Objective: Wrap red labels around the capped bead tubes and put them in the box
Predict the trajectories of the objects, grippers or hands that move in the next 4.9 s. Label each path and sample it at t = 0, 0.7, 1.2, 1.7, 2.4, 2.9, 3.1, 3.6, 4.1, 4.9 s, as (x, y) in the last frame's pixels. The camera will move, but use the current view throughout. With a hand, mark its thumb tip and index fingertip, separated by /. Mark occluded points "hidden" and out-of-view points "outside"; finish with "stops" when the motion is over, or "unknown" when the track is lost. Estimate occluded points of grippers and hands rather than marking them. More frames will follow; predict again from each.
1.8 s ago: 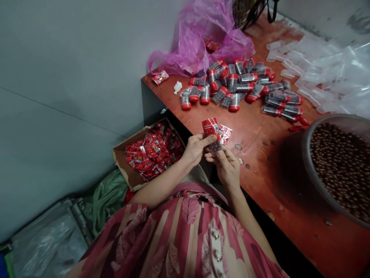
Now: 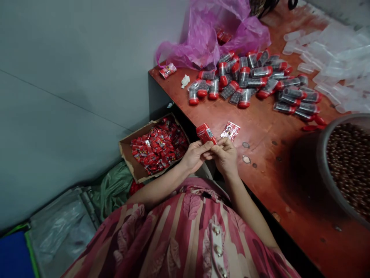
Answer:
red printed label sleeve: (230, 131) (234, 131) (238, 130) (225, 130) (213, 124) (231, 125) (233, 122) (232, 121) (237, 125) (223, 129)
red-capped bead tube: (245, 98) (245, 98) (245, 98) (245, 98) (229, 140) (233, 142) (236, 140) (236, 136) (236, 141) (226, 143)
left hand: (212, 143)/(211, 149) (231, 140)/(232, 130) (233, 132)/(235, 129) (227, 130)/(221, 137) (214, 115)/(213, 122) (233, 121)/(228, 128) (237, 124)/(233, 128) (239, 131)/(235, 133) (242, 136)/(238, 140) (230, 134)/(227, 139)
right hand: (211, 145)/(217, 145) (241, 144)/(240, 145) (241, 132)/(246, 128) (246, 111)/(240, 105) (230, 139)/(229, 138) (232, 143)/(230, 140) (234, 142)/(232, 141) (232, 141)/(231, 140) (235, 141)/(234, 143) (228, 151)/(230, 149)

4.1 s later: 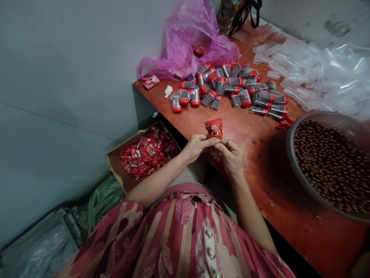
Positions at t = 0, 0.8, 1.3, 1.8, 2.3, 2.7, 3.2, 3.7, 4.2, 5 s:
red printed label sleeve: (214, 130) (203, 133) (208, 145) (202, 129) (202, 129) (209, 127) (209, 129) (210, 127) (204, 132) hidden
red-capped bead tube: (216, 144) (207, 146) (207, 150) (203, 142) (205, 140) (210, 138) (209, 140) (212, 139) (206, 144) hidden
left hand: (220, 139)/(218, 143) (208, 138)/(208, 143) (215, 151)/(204, 157) (199, 130)/(203, 137) (207, 133)/(208, 139) (200, 135)/(204, 134) (202, 139)/(204, 144) (206, 148)/(207, 151) (208, 139)/(207, 144) (216, 138)/(218, 131)
right hand: (216, 144)/(216, 146) (211, 154)/(214, 152) (215, 138)/(216, 136) (206, 152)/(208, 149) (210, 149)/(213, 147) (214, 147)/(215, 149) (212, 149)/(215, 150) (214, 147)/(217, 150) (209, 151)/(213, 150) (226, 144)/(228, 145)

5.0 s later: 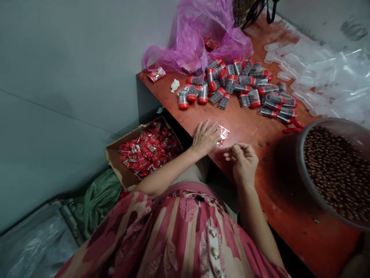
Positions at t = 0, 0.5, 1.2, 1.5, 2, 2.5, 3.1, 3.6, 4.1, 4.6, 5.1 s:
red printed label sleeve: (221, 135) (227, 132) (206, 131) (203, 130) (203, 131) (214, 127) (217, 127) (223, 138) (212, 130) (219, 130) (185, 130)
red-capped bead tube: (254, 98) (254, 98) (253, 98) (244, 111) (218, 143) (219, 145) (223, 145) (221, 144) (211, 146) (217, 144) (191, 138)
left hand: (223, 139)/(225, 131) (224, 136)/(226, 129) (212, 128)/(208, 134) (204, 121)/(202, 126) (201, 122)/(201, 127) (217, 127)/(215, 131) (221, 136)/(220, 141) (222, 150)/(211, 156) (214, 137)/(214, 143) (221, 138)/(219, 141) (188, 142)/(197, 141)
right hand: (235, 146)/(236, 146) (230, 130)/(235, 125) (255, 101)/(250, 91) (240, 112)/(249, 107) (221, 147)/(217, 146) (222, 145)/(219, 144) (225, 145)/(223, 143) (237, 136)/(231, 131) (228, 144)/(228, 138) (218, 153)/(220, 150) (219, 149)/(224, 145)

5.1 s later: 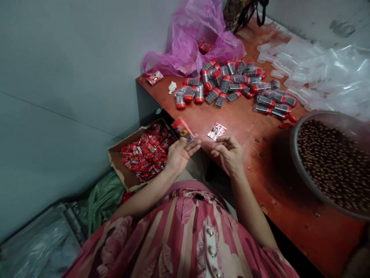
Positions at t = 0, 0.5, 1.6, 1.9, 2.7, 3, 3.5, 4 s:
red printed label sleeve: (217, 132) (219, 131) (194, 127) (189, 122) (214, 122) stops
red-capped bead tube: (220, 100) (220, 100) (222, 99) (224, 109) (219, 138) stops
left hand: (184, 138)/(193, 138) (217, 133)/(219, 128) (197, 122)/(196, 128) (190, 116)/(191, 121) (216, 125)/(215, 126) (220, 129)/(218, 133) (221, 131)/(221, 133) (221, 132)/(219, 136)
right hand: (215, 144)/(220, 141) (229, 142)/(230, 144) (215, 99)/(225, 102) (220, 108)/(224, 111) (217, 144)/(222, 142) stops

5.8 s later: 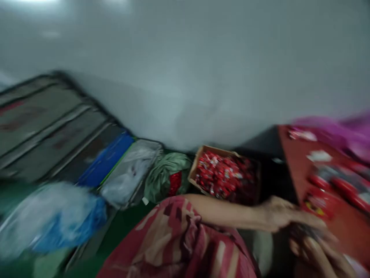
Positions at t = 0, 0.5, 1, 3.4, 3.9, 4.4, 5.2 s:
red printed label sleeve: (318, 205) (258, 172) (259, 187) hidden hidden hidden hidden
red-capped bead tube: (306, 228) (258, 190) (257, 204) hidden hidden hidden hidden
red printed label sleeve: hidden hidden hidden hidden hidden outside (334, 231)
left hand: (323, 221)/(317, 226) (267, 188)/(261, 189) (263, 199)/(261, 203) unknown

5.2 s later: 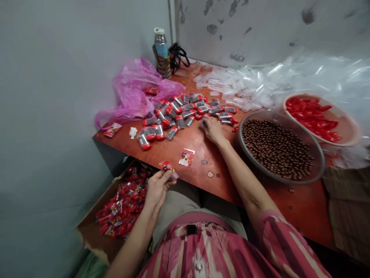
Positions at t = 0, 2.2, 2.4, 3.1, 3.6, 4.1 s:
red printed label sleeve: (169, 170) hidden hidden (172, 167) (177, 170) (183, 165)
red-capped bead tube: (205, 124) hidden hidden (210, 135) (192, 177) (195, 176)

